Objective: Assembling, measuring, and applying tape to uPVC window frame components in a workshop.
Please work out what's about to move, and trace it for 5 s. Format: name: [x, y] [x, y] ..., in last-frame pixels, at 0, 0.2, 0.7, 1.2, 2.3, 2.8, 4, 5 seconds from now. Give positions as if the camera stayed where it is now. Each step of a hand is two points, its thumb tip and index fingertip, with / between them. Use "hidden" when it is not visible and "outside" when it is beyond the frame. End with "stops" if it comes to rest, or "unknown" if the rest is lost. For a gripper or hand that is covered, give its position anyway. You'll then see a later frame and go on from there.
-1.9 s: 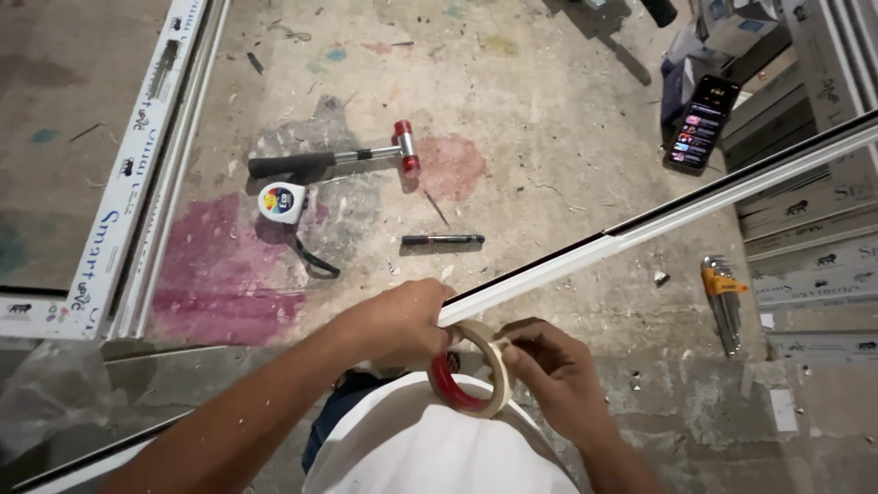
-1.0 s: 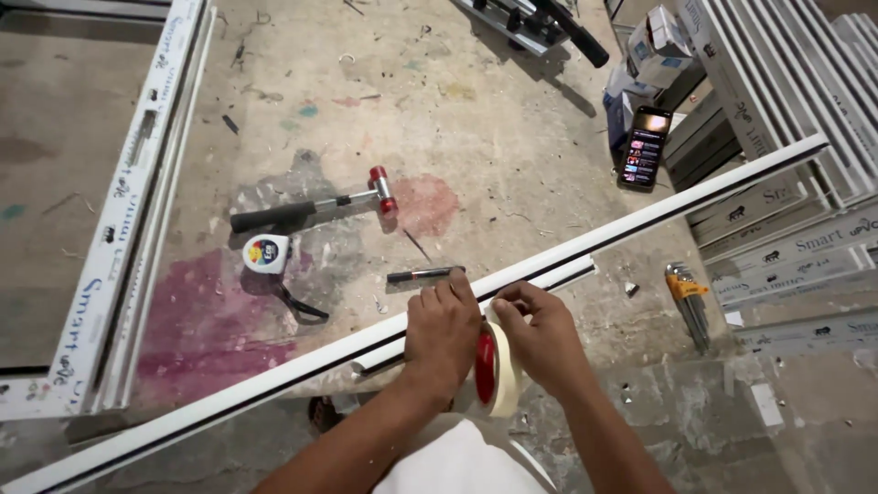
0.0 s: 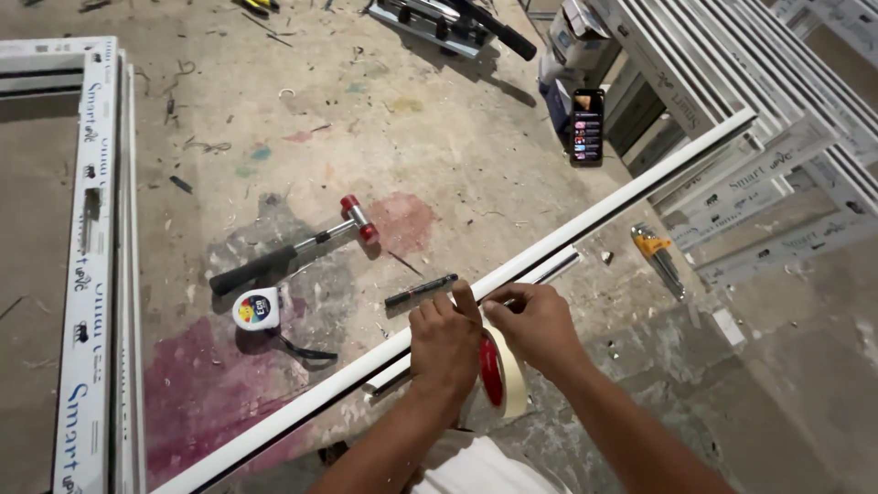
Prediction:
bundle of white uPVC beading strips: [480, 298] [481, 299] [477, 300] [471, 308] [504, 366] [489, 377] [486, 398] [460, 306]
masking tape roll with red core: [502, 370] [505, 374] [488, 358] [486, 340] [487, 345] [473, 353] [458, 355] [517, 378]
left hand: [462, 319]/[452, 293] [461, 320]/[452, 298] [453, 331]/[444, 294] [479, 345]/[480, 333] [509, 402]/[489, 401] [482, 420]/[472, 427] [456, 450]/[449, 441] [426, 355]/[414, 340]
right hand: [488, 308]/[497, 305] [483, 311]/[513, 301] [498, 351]/[498, 367] [487, 334]/[486, 352] [509, 378]/[526, 334] [497, 379]/[515, 337] [467, 320]/[460, 342] [516, 360]/[506, 388]

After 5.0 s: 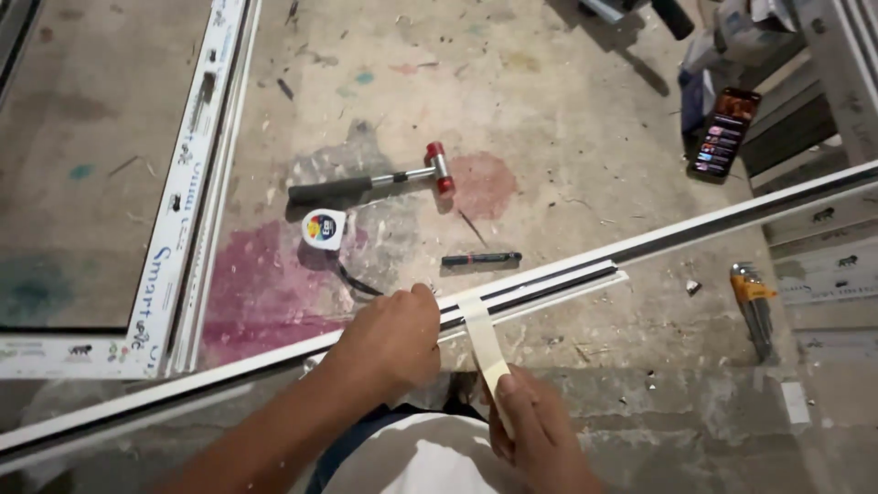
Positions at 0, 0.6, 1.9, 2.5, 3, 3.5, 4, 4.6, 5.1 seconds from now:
bundle of white uPVC beading strips: [471, 306] [474, 344] [481, 287] [475, 335] [473, 334] [474, 343] [469, 337] [431, 331] [451, 347]
masking tape roll with red core: [502, 398] [483, 371] hidden hidden hidden [481, 380] hidden hidden hidden
left hand: [419, 342]/[414, 322] [467, 368]/[432, 364] [448, 345]/[424, 274] [423, 395]/[436, 353] [457, 383]/[425, 341] [454, 398]/[432, 366] [441, 408]/[433, 347] [421, 377]/[427, 372] [436, 396]/[456, 380]
right hand: [507, 381]/[488, 403] [483, 364]/[474, 356] [488, 292]/[486, 340] [481, 353]/[477, 333] [481, 335]/[469, 337] [490, 357]/[474, 368] [478, 346]/[478, 370] [461, 350]/[469, 358] [487, 327]/[455, 337]

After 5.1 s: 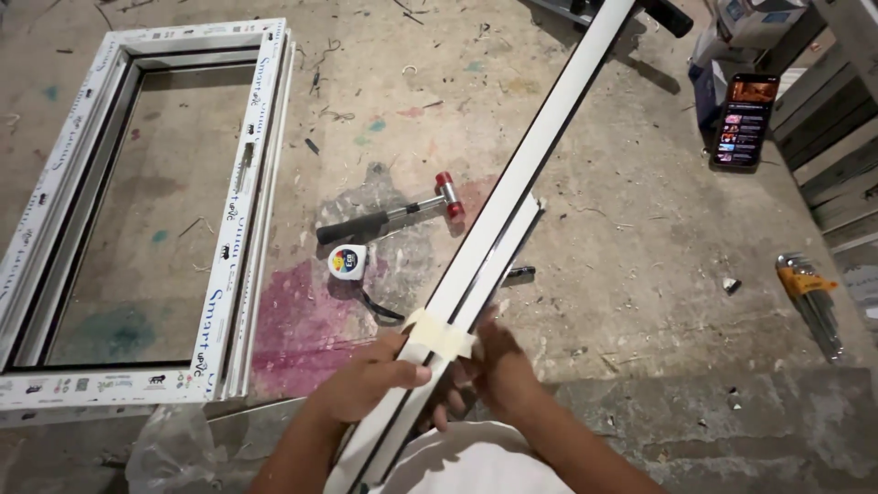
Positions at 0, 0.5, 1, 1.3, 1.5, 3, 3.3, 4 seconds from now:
bundle of white uPVC beading strips: [439, 335] [435, 340] [418, 353] [421, 350] [424, 347] [439, 319] [585, 366] [875, 461]
masking tape roll with red core: hidden hidden [501, 306] [489, 305] [503, 297] [600, 345] stops
black marker pen: [514, 274] [514, 274] [514, 274] [514, 274] hidden [513, 342] outside hidden
left hand: [425, 378]/[449, 366] [436, 381]/[445, 378] [403, 385]/[437, 371] [402, 382]/[438, 380] [405, 381]/[440, 378] [432, 353]/[430, 362] unknown
right hand: [485, 321]/[459, 336] [443, 329]/[459, 304] [482, 332]/[489, 297] [446, 347]/[484, 290] [443, 361]/[489, 284] [524, 366]/[535, 355] [657, 492]/[673, 491] outside

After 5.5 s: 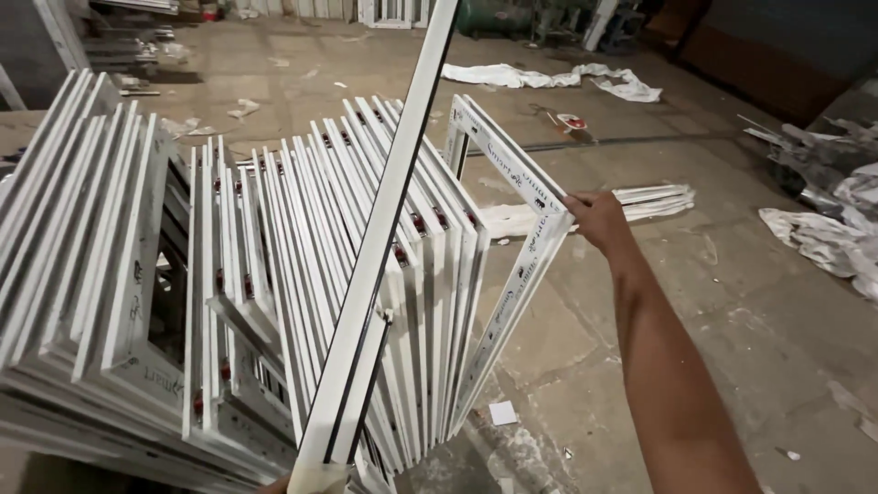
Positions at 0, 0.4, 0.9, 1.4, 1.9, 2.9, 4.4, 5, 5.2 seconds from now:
bundle of white uPVC beading strips: hidden [364, 481] [480, 482] [583, 490] [598, 407] [604, 395] [643, 404] [636, 404] [635, 405]
black marker pen: hidden hidden hidden [571, 396] [580, 372] [641, 302] [675, 353] [672, 354] [669, 338]
white uPVC window sash: [508, 254] [528, 267] [707, 347] stops
right hand: [566, 198]/[564, 198] [562, 222]/[551, 224] [494, 457]/[475, 450] [584, 414]/[559, 419] [580, 369]/[573, 384] [631, 321]/[617, 316] [667, 383]/[666, 383] [668, 391]/[665, 386] [655, 383]/[650, 378]

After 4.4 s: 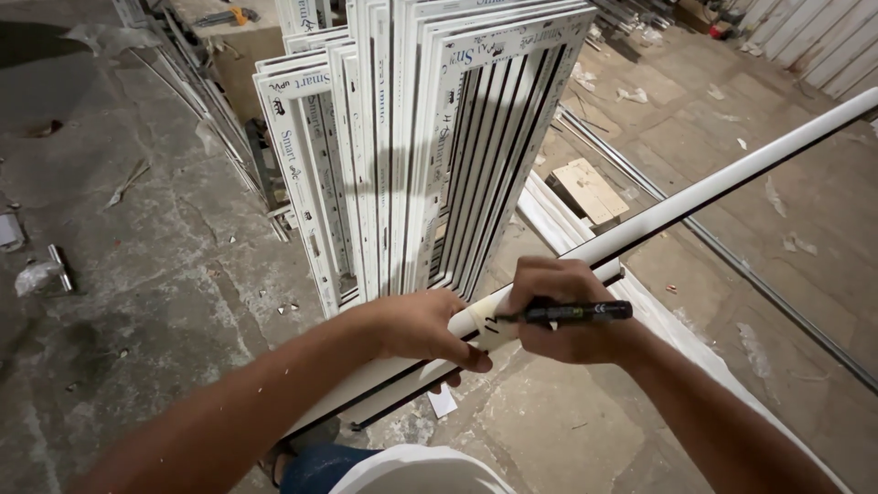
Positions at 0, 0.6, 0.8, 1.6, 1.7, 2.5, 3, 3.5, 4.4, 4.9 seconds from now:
bundle of white uPVC beading strips: [491, 320] [490, 322] [487, 322] [465, 306] [467, 312] [483, 309] [481, 306] [485, 310] [493, 340] outside
black marker pen: [565, 313] [561, 310] [578, 300] [589, 340] [566, 322] [554, 319] [564, 317] [571, 312] hidden hidden
black marker cap: hidden hidden hidden [430, 265] [433, 269] [426, 260] [422, 259] [426, 260] [415, 335] hidden
left hand: [486, 370]/[477, 362] [484, 375]/[476, 364] [484, 379]/[473, 355] [401, 307]/[408, 274] [405, 310]/[412, 277] [412, 318]/[419, 279] [411, 326]/[416, 275] [410, 321]/[419, 280] [440, 376]/[423, 344] [479, 467]/[471, 487]
right hand: [525, 324]/[520, 314] [517, 329]/[516, 315] [516, 312]/[515, 298] [545, 325]/[529, 299] [526, 315]/[512, 299] [501, 325]/[507, 312] [515, 321]/[520, 309] [517, 321]/[522, 308] [629, 303]/[612, 270] unknown

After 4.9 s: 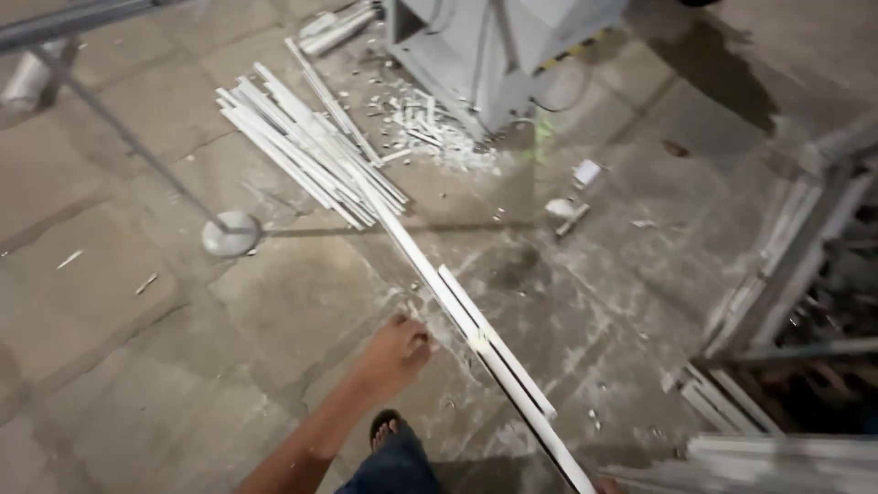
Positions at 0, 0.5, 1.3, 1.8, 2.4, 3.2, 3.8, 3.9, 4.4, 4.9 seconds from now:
bundle of white uPVC beading strips: [427, 261] [385, 184] [529, 64] [529, 64] hidden hidden hidden hidden hidden hidden
black marker pen: hidden [458, 245] [524, 273] [735, 206] outside outside hidden hidden hidden hidden
black marker cap: hidden hidden [492, 206] [708, 175] outside hidden hidden hidden hidden hidden

